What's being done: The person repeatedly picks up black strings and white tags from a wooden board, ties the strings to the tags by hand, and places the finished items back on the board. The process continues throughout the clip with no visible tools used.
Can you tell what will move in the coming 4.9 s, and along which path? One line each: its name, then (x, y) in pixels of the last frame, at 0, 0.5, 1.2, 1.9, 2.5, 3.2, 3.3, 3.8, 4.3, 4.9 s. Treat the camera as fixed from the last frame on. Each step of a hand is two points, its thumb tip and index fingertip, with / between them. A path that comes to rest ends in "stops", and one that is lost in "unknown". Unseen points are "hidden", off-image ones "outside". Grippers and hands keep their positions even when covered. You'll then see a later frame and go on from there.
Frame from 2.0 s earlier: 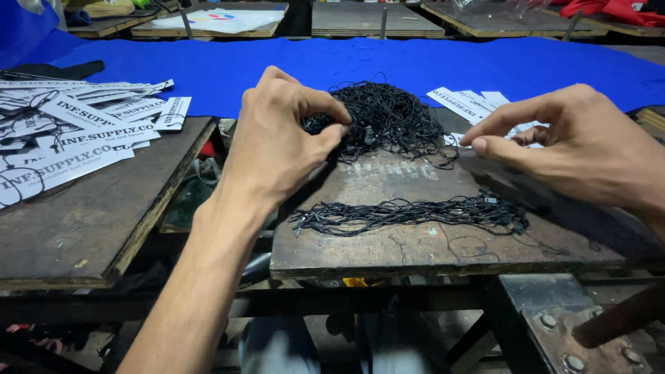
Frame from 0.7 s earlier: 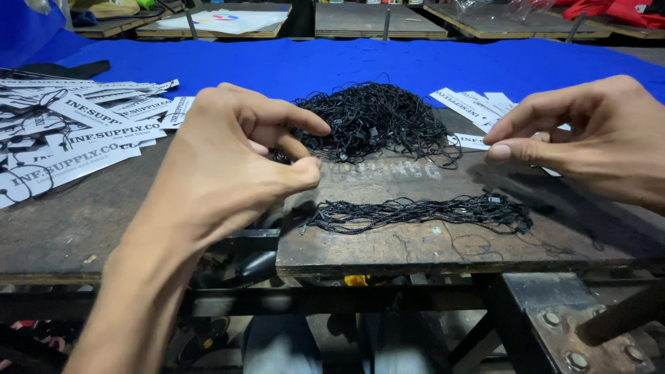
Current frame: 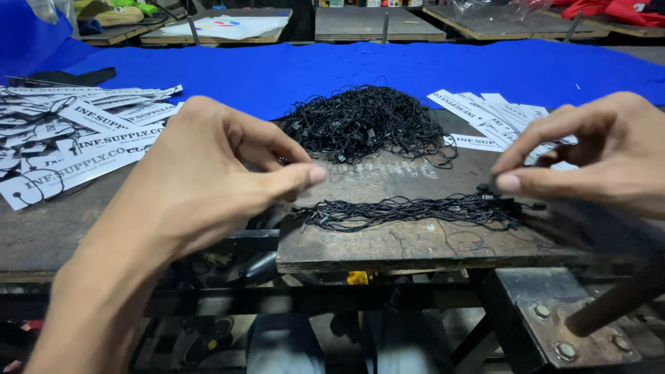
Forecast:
tangled pile of black strings: (366, 125) (366, 125) (366, 125) (374, 125) (365, 122) (360, 112) (360, 112) (364, 120) (375, 125) (380, 126)
left hand: (329, 174)/(317, 194) (352, 148)/(340, 151) (359, 141)/(365, 135) (366, 130)/(348, 121) (343, 127)/(358, 103) (348, 93)/(332, 87) (342, 99)/(323, 94) (342, 126)/(362, 121) (312, 140)/(322, 124) (319, 135)/(341, 128)
right hand: (502, 189)/(496, 177) (393, 137)/(390, 141) (363, 141)/(364, 145) (389, 115)/(390, 119) (374, 132)/(374, 124) (406, 73)/(405, 71) (419, 68)/(416, 71) (385, 138)/(382, 133) (442, 88)/(447, 85) (408, 103)/(403, 106)

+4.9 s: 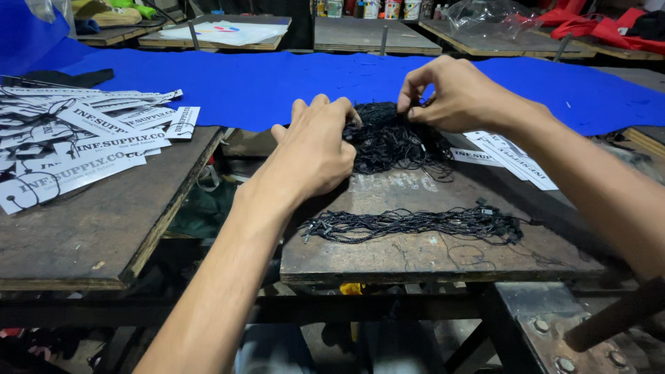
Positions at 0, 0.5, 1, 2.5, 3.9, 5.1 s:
left hand: (324, 145)/(345, 138) (357, 155)/(373, 141) (363, 127)/(347, 137) (344, 128)/(352, 100) (298, 144)/(330, 126) (346, 158)/(351, 164)
right hand: (410, 115)/(405, 119) (413, 150)/(409, 150) (445, 125)/(422, 112) (417, 151)/(406, 124) (470, 162)/(428, 133) (391, 174)/(385, 173)

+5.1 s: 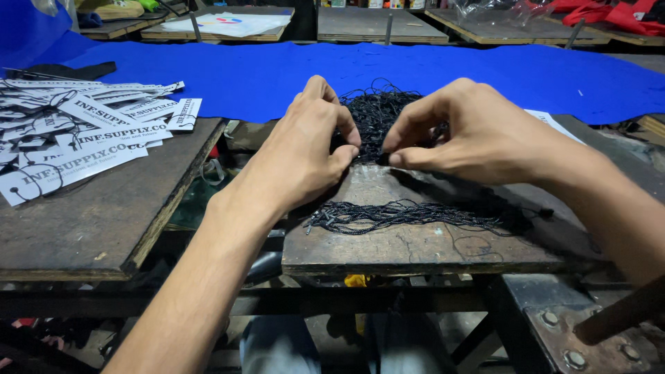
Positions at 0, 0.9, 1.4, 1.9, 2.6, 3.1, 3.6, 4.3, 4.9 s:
black tag string: hidden hidden hidden hidden (378, 164) (398, 156) (403, 163) (425, 157) (430, 155)
left hand: (348, 146)/(353, 152) (357, 147)/(357, 152) (350, 154)/(346, 161) (348, 160)/(349, 150) (369, 157)/(369, 154) (352, 153)/(354, 138) (344, 156)/(368, 128) (349, 161)/(375, 134) (369, 159)/(373, 170)
right hand: (394, 162)/(388, 161) (381, 156)/(381, 162) (399, 156)/(387, 158) (413, 143)/(409, 137) (390, 161)/(396, 171) (436, 155)/(430, 164) (437, 174)/(428, 166) (482, 148)/(484, 165) (500, 142)/(498, 161)

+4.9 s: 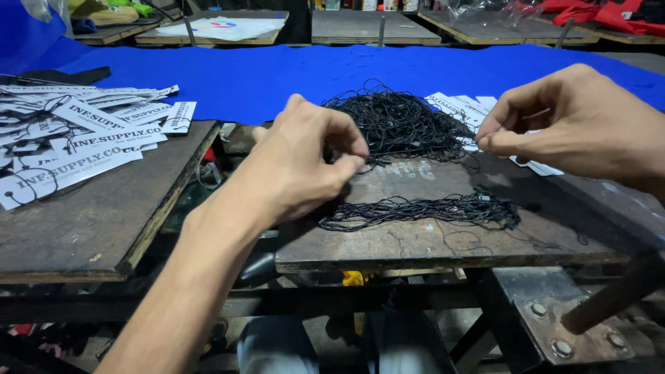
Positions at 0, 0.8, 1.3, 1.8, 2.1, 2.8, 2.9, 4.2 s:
black tag string: (421, 153) (409, 153) (377, 136) (378, 126) (380, 128) (399, 125) (402, 128) (416, 205)
left hand: (361, 158)/(366, 168) (375, 139)/(385, 151) (365, 124)/(371, 133) (337, 141)/(347, 125) (307, 146)/(332, 134) (371, 131)/(389, 130) (355, 137)/(372, 133) (333, 216)/(333, 197)
right hand: (490, 139)/(488, 158) (439, 156)/(430, 163) (372, 143)/(370, 153) (407, 121)/(409, 129) (411, 121)/(415, 133) (425, 129)/(415, 128) (443, 133)/(431, 118) (506, 193)/(496, 170)

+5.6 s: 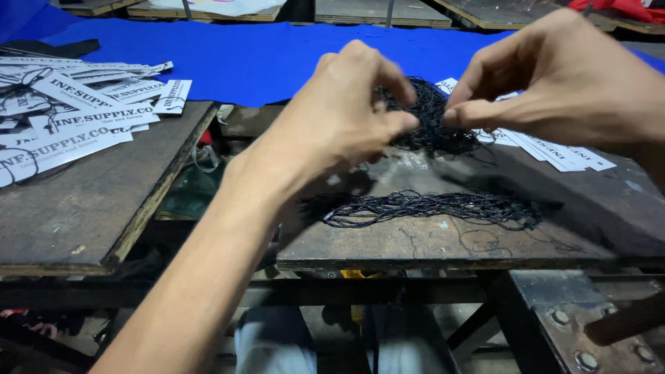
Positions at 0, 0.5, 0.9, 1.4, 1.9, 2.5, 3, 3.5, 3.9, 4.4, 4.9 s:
black tag string: (431, 118) (445, 93) (437, 97) (413, 124) (413, 114) (434, 83) (442, 70) (424, 115) (420, 117) (414, 142) (436, 195)
left hand: (420, 120)/(418, 115) (390, 126)/(390, 124) (384, 80)/(379, 83) (365, 111)/(368, 130) (374, 97)/(376, 111) (391, 63)/(389, 70) (395, 51)/(390, 62) (346, 135)/(351, 138) (348, 109)/(352, 121) (337, 160)/(334, 161) (347, 201)/(327, 212)
right hand: (443, 122)/(451, 131) (492, 77)/(504, 80) (499, 101)/(497, 110) (458, 139)/(465, 146) (446, 124)/(442, 121) (470, 107)/(473, 107) (484, 94)/(492, 97) (495, 108)/(498, 112) (483, 130)/(487, 131) (506, 151)/(501, 143) (539, 196)/(528, 179)

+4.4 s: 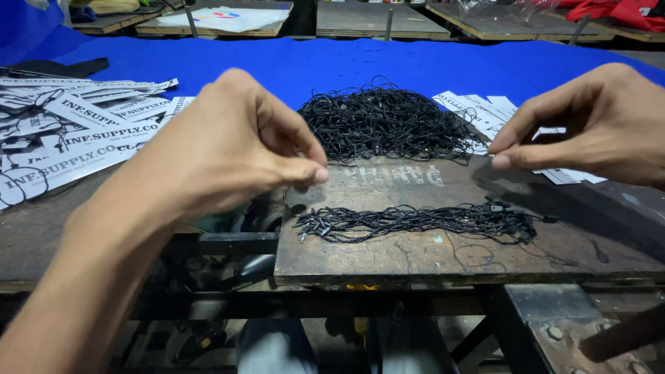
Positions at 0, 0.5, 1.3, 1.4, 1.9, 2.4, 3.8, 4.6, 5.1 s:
black tag string: (407, 161) (430, 212) hidden hidden hidden hidden hidden hidden hidden
black tag string: hidden hidden hidden (371, 158) (354, 152) (387, 145) (420, 124) (427, 134) (422, 154)
left hand: (332, 181)/(330, 182) (341, 221)/(322, 233) (371, 155)/(378, 147) (351, 150)/(364, 145) (318, 147)/(335, 146) (356, 125)/(366, 137) (386, 148)/(383, 155) (352, 137)/(346, 141) (342, 159)/(332, 181)
right hand: (499, 169)/(494, 160) (533, 211)/(522, 194) (402, 170)/(397, 169) (385, 162)/(380, 166) (373, 153)/(382, 165) (412, 157)/(415, 160) (455, 103)/(457, 114) (502, 141)/(504, 150) (509, 149)/(507, 154)

